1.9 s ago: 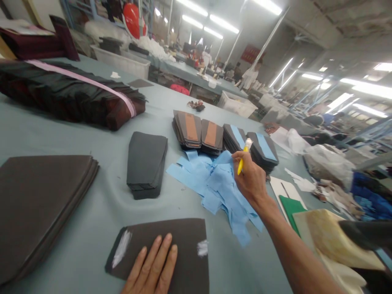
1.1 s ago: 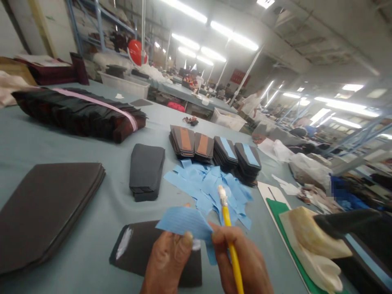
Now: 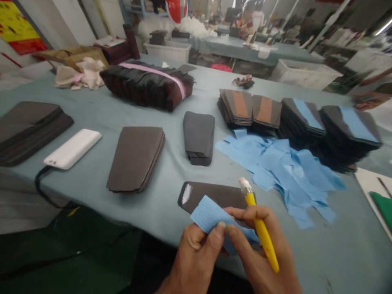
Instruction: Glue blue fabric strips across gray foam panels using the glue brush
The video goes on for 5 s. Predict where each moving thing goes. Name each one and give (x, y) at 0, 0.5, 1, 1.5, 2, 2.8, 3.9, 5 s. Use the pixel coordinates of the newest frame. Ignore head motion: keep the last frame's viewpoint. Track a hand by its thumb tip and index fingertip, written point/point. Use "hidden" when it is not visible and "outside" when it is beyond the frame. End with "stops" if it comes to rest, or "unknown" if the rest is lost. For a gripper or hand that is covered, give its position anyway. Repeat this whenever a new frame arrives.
yellow-handled glue brush: (258, 220) (237, 203) (228, 192) (220, 185) (214, 181) (213, 182) (208, 185) (208, 185)
blue fabric strip: (222, 222) (213, 216) (203, 205) (201, 200) (198, 198) (195, 196) (191, 194) (192, 194)
left hand: (226, 221)/(239, 221) (216, 215)/(224, 224) (201, 208)/(203, 218) (194, 228)/(199, 216) (192, 227)/(197, 221) (192, 228)/(196, 223) (192, 226)/(197, 222) (201, 214)/(196, 219)
right hand: (229, 220)/(240, 221) (217, 207)/(223, 211) (210, 199)/(212, 202) (204, 195)/(208, 194) (201, 194)/(206, 192) (200, 192)/(202, 196) (195, 194)/(196, 197) (198, 197)/(194, 200)

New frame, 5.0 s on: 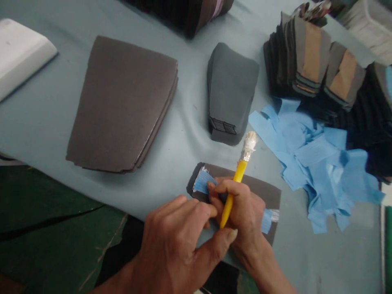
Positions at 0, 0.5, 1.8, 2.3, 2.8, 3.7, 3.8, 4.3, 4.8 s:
yellow-handled glue brush: (238, 178) (237, 191) (234, 190) (232, 188) (232, 187) (237, 182) (235, 181) stops
blue fabric strip: (209, 183) (210, 184) (206, 182) (206, 182) (206, 182) (206, 180) (205, 180) (205, 179) (264, 223)
left hand: (230, 227)/(217, 226) (211, 227)/(207, 254) (202, 225)/(207, 220) (199, 222)/(208, 215) (191, 201)/(199, 191) (194, 198)/(199, 189) stops
right hand: (217, 188)/(214, 195) (218, 186)/(217, 191) (214, 179)/(218, 185) (213, 179)/(217, 184) (214, 179)/(217, 184) stops

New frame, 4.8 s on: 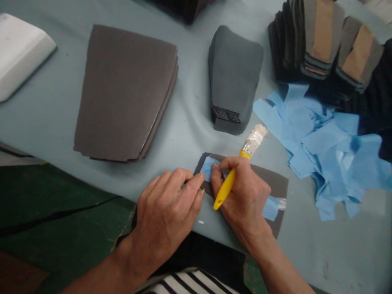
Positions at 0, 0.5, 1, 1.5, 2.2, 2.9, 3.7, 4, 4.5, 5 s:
yellow-handled glue brush: (239, 167) (236, 166) (235, 164) (232, 165) (231, 164) (236, 169) (314, 196) (311, 195) (308, 194) (342, 206)
blue fabric strip: (269, 208) (273, 209) (274, 209) (272, 205) (272, 205) (218, 171) (252, 185) (251, 184) (249, 184) (255, 186)
left hand: (198, 186)/(203, 177) (199, 182)/(202, 178) (205, 170)/(208, 163) (204, 169)/(209, 161) (203, 171)/(210, 161) (202, 168)/(210, 157) (212, 170)/(209, 155) stops
right hand: (219, 166)/(220, 172) (220, 166)/(219, 169) (219, 166)/(217, 167) (222, 166)/(217, 164) (220, 168)/(216, 164) (227, 169)/(229, 163) (286, 192)/(295, 192) (285, 191)/(293, 192) (283, 190)/(290, 191) (298, 196)/(309, 199)

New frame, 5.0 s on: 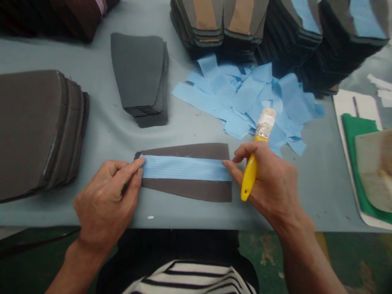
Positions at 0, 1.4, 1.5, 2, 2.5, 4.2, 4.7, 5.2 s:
yellow-handled glue brush: (257, 154) (251, 165) (257, 165) (232, 162) (210, 180) hidden hidden (266, 176)
blue fabric strip: (186, 168) (184, 170) (184, 169) (180, 169) (174, 169) (185, 172) stops
left hand: (139, 171)/(141, 158) (135, 172)/(142, 160) (135, 172)/(142, 160) (136, 171)/(140, 159) (133, 173)/(140, 161) (115, 178)/(122, 163) (123, 99)/(113, 75) (142, 90)/(134, 87)
right hand: (227, 161)/(233, 160) (231, 167)/(233, 171) (234, 165)/(237, 168) (216, 164)/(210, 169) (203, 181)/(194, 180) unknown

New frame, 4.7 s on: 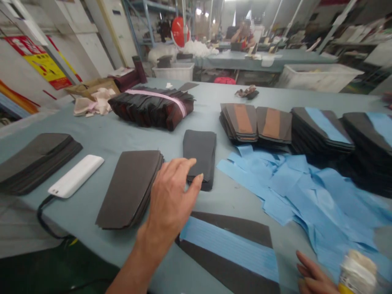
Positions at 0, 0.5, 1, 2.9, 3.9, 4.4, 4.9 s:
yellow-handled glue brush: hidden outside outside outside outside (330, 289) (322, 280)
dark gray tapered foam panel: (199, 154) (200, 148) (215, 156) outside (231, 273) (233, 240) (231, 238)
left hand: (197, 176)/(196, 162) (202, 163)/(197, 160) (209, 162)/(213, 156) (191, 254)/(200, 239) unknown

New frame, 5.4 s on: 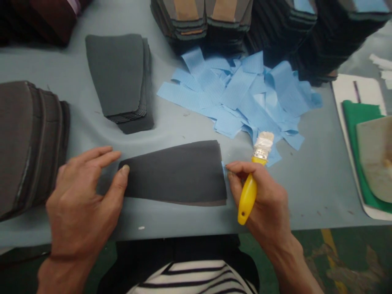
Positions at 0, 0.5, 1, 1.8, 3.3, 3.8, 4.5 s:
yellow-handled glue brush: (254, 176) (257, 199) (257, 197) (258, 200) hidden (227, 153) (233, 147)
dark gray tapered foam panel: (175, 173) (179, 172) (183, 173) (181, 177) (173, 183) (176, 182) (166, 179)
left hand: (129, 168)/(125, 152) (198, 163)/(198, 140) (200, 165)/(205, 145) (210, 207)/(215, 187) (131, 181)/(123, 149) (132, 181)/(126, 150) (130, 176)/(126, 148)
right hand: (232, 174)/(229, 170) (220, 205)/(233, 193) (223, 202)/(233, 193) (223, 206)/(233, 194) unknown

